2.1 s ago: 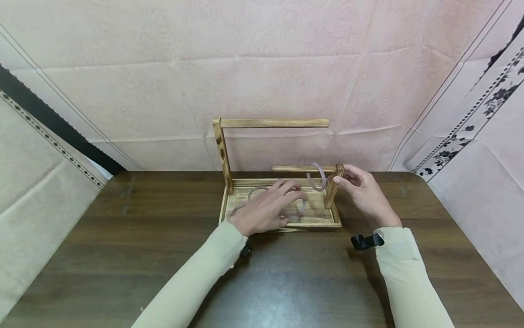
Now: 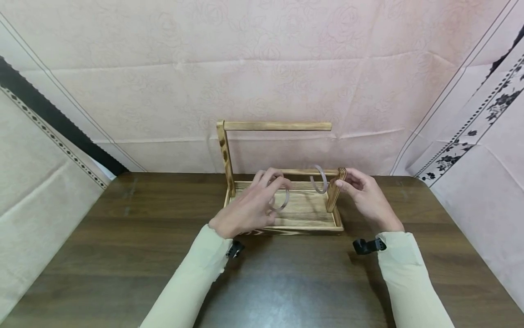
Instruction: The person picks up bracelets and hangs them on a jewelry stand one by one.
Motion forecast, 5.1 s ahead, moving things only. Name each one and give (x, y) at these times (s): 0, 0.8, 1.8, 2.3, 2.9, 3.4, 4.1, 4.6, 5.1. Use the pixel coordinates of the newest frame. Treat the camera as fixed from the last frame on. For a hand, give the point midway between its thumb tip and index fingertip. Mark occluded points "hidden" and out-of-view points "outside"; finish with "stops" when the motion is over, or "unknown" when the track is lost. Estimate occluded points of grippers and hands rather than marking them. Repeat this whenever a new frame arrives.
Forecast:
translucent pale purple bangle: (278, 197) (272, 187) (280, 184) (286, 184) (292, 183) (298, 183) (301, 184) (301, 183) (298, 181)
left hand: (282, 203) (275, 190) (282, 186) (290, 186) (296, 186) (302, 186) (305, 186) (305, 186) (299, 181)

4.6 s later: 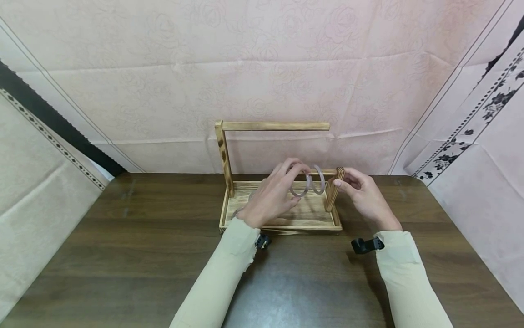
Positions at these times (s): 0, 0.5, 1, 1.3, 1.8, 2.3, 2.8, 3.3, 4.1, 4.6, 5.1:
left hand: (303, 185) (297, 181) (288, 179) (281, 174) (264, 159) (241, 149) (220, 136) (226, 144) (229, 160) stops
right hand: (331, 179) (331, 179) (331, 179) (331, 179) (331, 179) (332, 179) (332, 179) (331, 179) (334, 174) (331, 166) (319, 170)

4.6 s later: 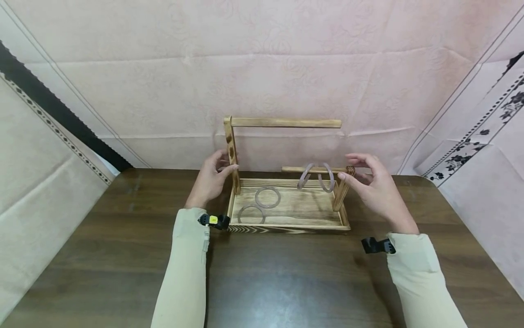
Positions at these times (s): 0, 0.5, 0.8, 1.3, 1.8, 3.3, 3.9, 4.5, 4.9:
right hand: (341, 165) (329, 169) (320, 173) (306, 182) (286, 187) (260, 195) (257, 196) (251, 197) (249, 199)

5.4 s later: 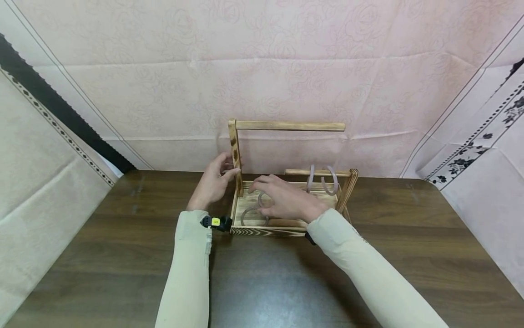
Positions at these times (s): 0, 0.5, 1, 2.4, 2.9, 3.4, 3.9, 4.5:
right hand: (251, 203) (254, 204) (255, 204) (259, 208) (262, 209) (262, 208) (264, 211) (267, 211)

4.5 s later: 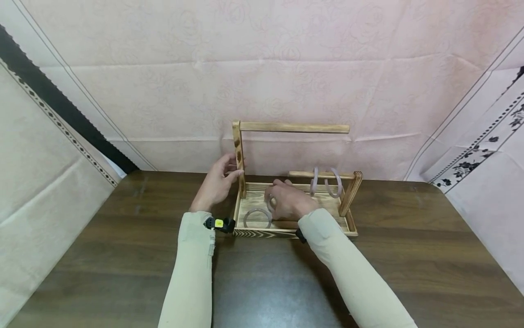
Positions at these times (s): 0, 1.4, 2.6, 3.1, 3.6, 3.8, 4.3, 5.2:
translucent pale purple bangle: (274, 203) (268, 202) (267, 198) (264, 199) (265, 197) (264, 196) (267, 192) (275, 180)
right hand: (270, 212) (259, 202) (258, 202) (255, 201) (255, 199) (255, 197) (255, 194) (264, 180)

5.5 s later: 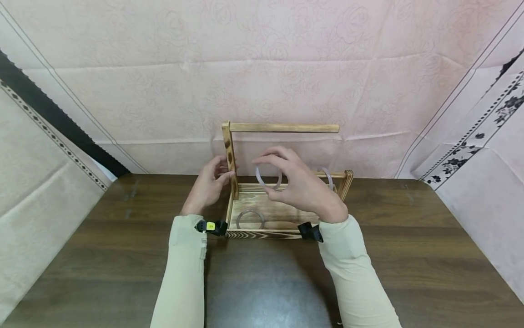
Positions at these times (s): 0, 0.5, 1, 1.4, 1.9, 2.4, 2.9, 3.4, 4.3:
translucent pale purple bangle: (269, 177) (274, 172) (276, 168) (278, 167) (282, 164) (289, 161) (295, 157) (300, 155) (308, 153)
right hand: (259, 177) (263, 173) (265, 168) (268, 167) (271, 163) (279, 159) (285, 157) (289, 155) (299, 152)

